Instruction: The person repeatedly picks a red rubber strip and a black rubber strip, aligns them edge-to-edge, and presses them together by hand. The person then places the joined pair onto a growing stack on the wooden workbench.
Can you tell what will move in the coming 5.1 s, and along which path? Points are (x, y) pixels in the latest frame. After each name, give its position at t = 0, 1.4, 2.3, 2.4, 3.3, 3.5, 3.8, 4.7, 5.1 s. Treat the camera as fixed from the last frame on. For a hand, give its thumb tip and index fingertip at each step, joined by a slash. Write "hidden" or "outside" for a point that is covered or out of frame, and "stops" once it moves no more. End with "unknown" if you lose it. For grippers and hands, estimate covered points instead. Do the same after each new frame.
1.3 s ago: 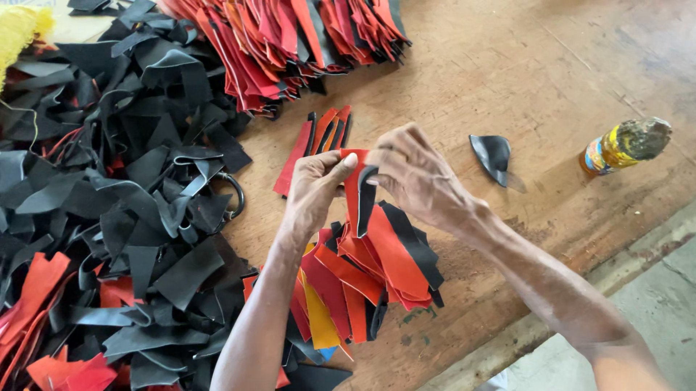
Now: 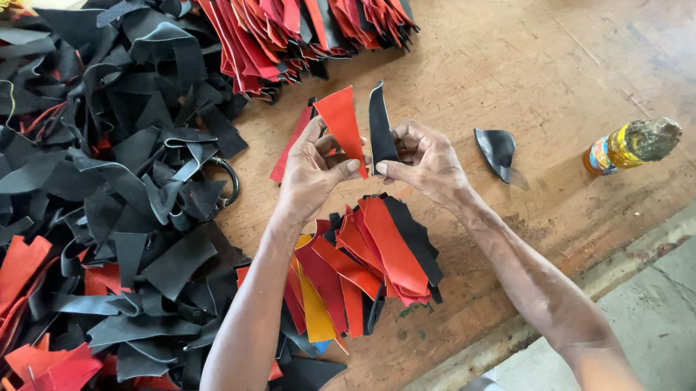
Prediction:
red triangular rubber strip: (343, 123) (354, 121) (363, 119) (362, 118) (360, 127) (359, 127) (362, 126) (360, 135) (360, 132)
black tapered rubber strip: (381, 128) (390, 132) (393, 135) (393, 135) (387, 135) (387, 139) (383, 137) (385, 145) (384, 144)
left hand: (360, 165)/(345, 115) (375, 175)/(348, 111) (373, 173)/(351, 116) (374, 173)/(351, 115) (369, 167)/(358, 134) (372, 173)/(365, 139) (367, 170)/(364, 147) (372, 166)/(371, 151) (367, 165)/(366, 151)
right hand: (380, 166)/(383, 145) (382, 165)/(383, 143) (383, 167)/(384, 146) (383, 167)/(385, 146) (384, 161)/(389, 146) (385, 165)/(384, 149) (384, 164)/(379, 150) (385, 169)/(384, 165) (385, 168)/(381, 161)

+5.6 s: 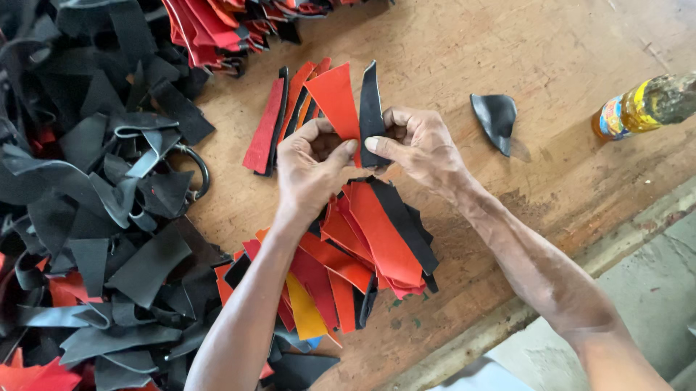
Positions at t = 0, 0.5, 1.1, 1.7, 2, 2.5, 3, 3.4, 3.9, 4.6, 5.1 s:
red triangular rubber strip: (337, 104) (342, 103) (328, 120) (333, 115) (341, 123) (337, 123) (333, 126) (338, 123) (338, 126) stops
black tapered rubber strip: (372, 116) (369, 117) (364, 123) (365, 122) (371, 128) (375, 131) (377, 128) (374, 131) (369, 138) (372, 146) (374, 147)

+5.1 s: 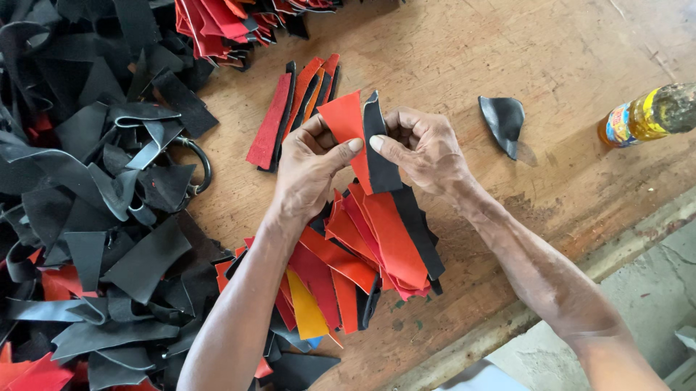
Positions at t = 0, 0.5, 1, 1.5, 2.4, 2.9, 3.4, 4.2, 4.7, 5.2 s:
red triangular rubber strip: (347, 128) (350, 133) (348, 142) (354, 149) (363, 165) (361, 170) (361, 173) (360, 177) (361, 172) (349, 117)
black tapered rubber strip: (378, 147) (384, 156) (380, 166) (385, 170) (391, 177) (385, 182) (384, 182) (383, 184) (385, 174) (377, 123)
left hand: (357, 145)/(351, 118) (364, 150)/(353, 122) (360, 145)/(350, 117) (367, 145)/(363, 125) (370, 146)/(367, 135) (369, 144)/(368, 134) (367, 143)/(368, 134) (369, 142)/(367, 133) (353, 131)/(356, 134) (360, 133)/(342, 104)
right hand: (376, 142)/(379, 140) (381, 136)/(381, 133) (374, 145)/(374, 143) (378, 137)/(377, 137) (383, 129)/(382, 132) (380, 128)/(379, 132) (384, 126)/(378, 133) (381, 129)/(378, 134) (372, 140)/(368, 135) (382, 137)/(379, 131)

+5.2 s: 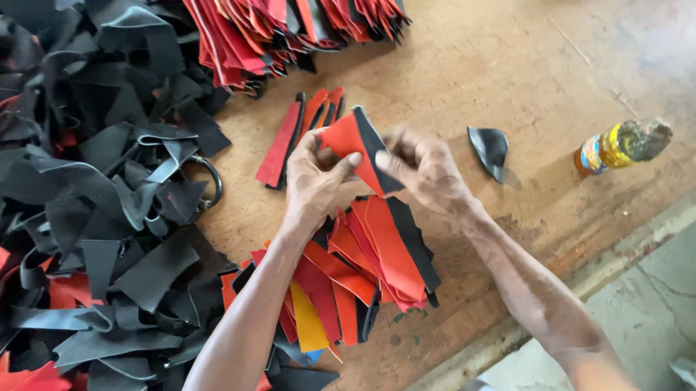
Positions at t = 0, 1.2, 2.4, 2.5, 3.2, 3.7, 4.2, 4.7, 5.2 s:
red triangular rubber strip: (348, 143) (389, 260) (386, 245) stops
black tapered rubber strip: (374, 149) (411, 246) (417, 247) stops
long notched red rubber strip: hidden hidden (335, 102) (334, 100) (401, 80) (338, 183) (317, 181) (312, 164) (216, 135)
black rectangular rubber strip: hidden hidden hidden hidden (428, 108) (347, 200) (329, 187) (323, 168) (336, 161)
small bunch of red and black strips: (298, 131) (298, 131) (317, 126) (317, 121) (318, 122) (347, 131) stops
left hand: (359, 156)/(343, 131) (394, 240)/(396, 219) (330, 162)/(312, 121) (324, 164)/(312, 121) (326, 153)/(320, 131) (341, 150)/(348, 141) (334, 154)/(329, 130) (315, 149)/(320, 133) (202, 109)/(188, 95)
right hand: (379, 159)/(376, 154) (412, 255)/(416, 242) (341, 153)/(326, 139) (345, 154)/(329, 133) (407, 109)/(414, 103) (364, 174)/(346, 146) (367, 185)/(349, 141) (395, 152)/(364, 140) (375, 175)/(379, 171)

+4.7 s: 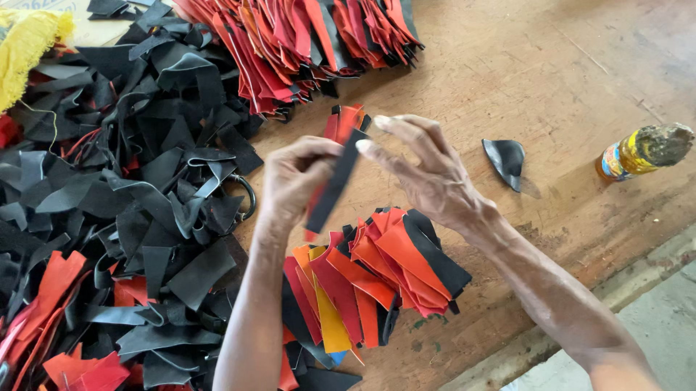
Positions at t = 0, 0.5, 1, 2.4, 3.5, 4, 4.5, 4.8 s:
long notched red rubber strip: (328, 177) (249, 156) (331, 142) (342, 129) (342, 127) (341, 129) (354, 128) (357, 139)
black rectangular rubber strip: (338, 180) (349, 174) (390, 136) (376, 136) (376, 134) (377, 142) (382, 138) (381, 149)
left hand: (331, 164)/(335, 150) (238, 136)/(227, 125) (339, 151)/(332, 135) (371, 185)/(354, 130) (370, 187)/(348, 131) (371, 185)/(349, 131) (375, 187)/(347, 134) (370, 181)/(364, 154)
right hand: (400, 163)/(369, 152) (385, 185)/(388, 182) (396, 160)/(393, 144) (382, 180)/(382, 158) (381, 178)/(382, 158) (383, 175)/(382, 155) (382, 178)/(385, 160) (386, 177)/(384, 162)

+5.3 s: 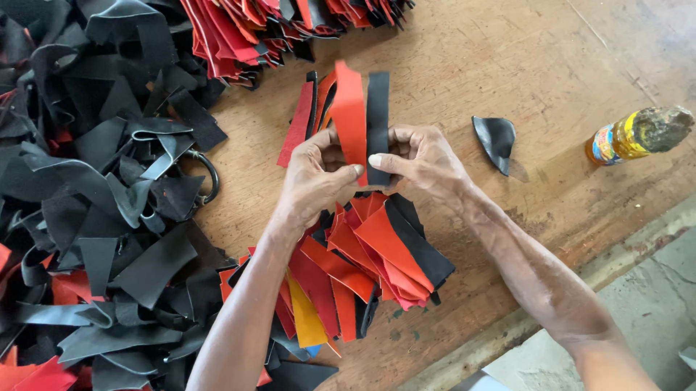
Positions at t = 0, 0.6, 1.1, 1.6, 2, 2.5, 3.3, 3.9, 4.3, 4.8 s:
long notched red rubber strip: (349, 117) (343, 116) (344, 120) (349, 125) (347, 128) (349, 133) (350, 137) (351, 146) (351, 151) (355, 156)
black rectangular rubber strip: (378, 126) (373, 125) (374, 126) (379, 137) (384, 163) (379, 142) (381, 148) (382, 162) (384, 166) (387, 171)
left hand: (360, 167)/(360, 137) (358, 160)/(355, 141) (359, 162)/(355, 139) (365, 169)/(359, 137) (360, 160)/(357, 137) (362, 161)/(359, 134) (362, 160)/(359, 128) (366, 160)/(368, 143) (364, 166)/(362, 142) (363, 162)/(368, 152)

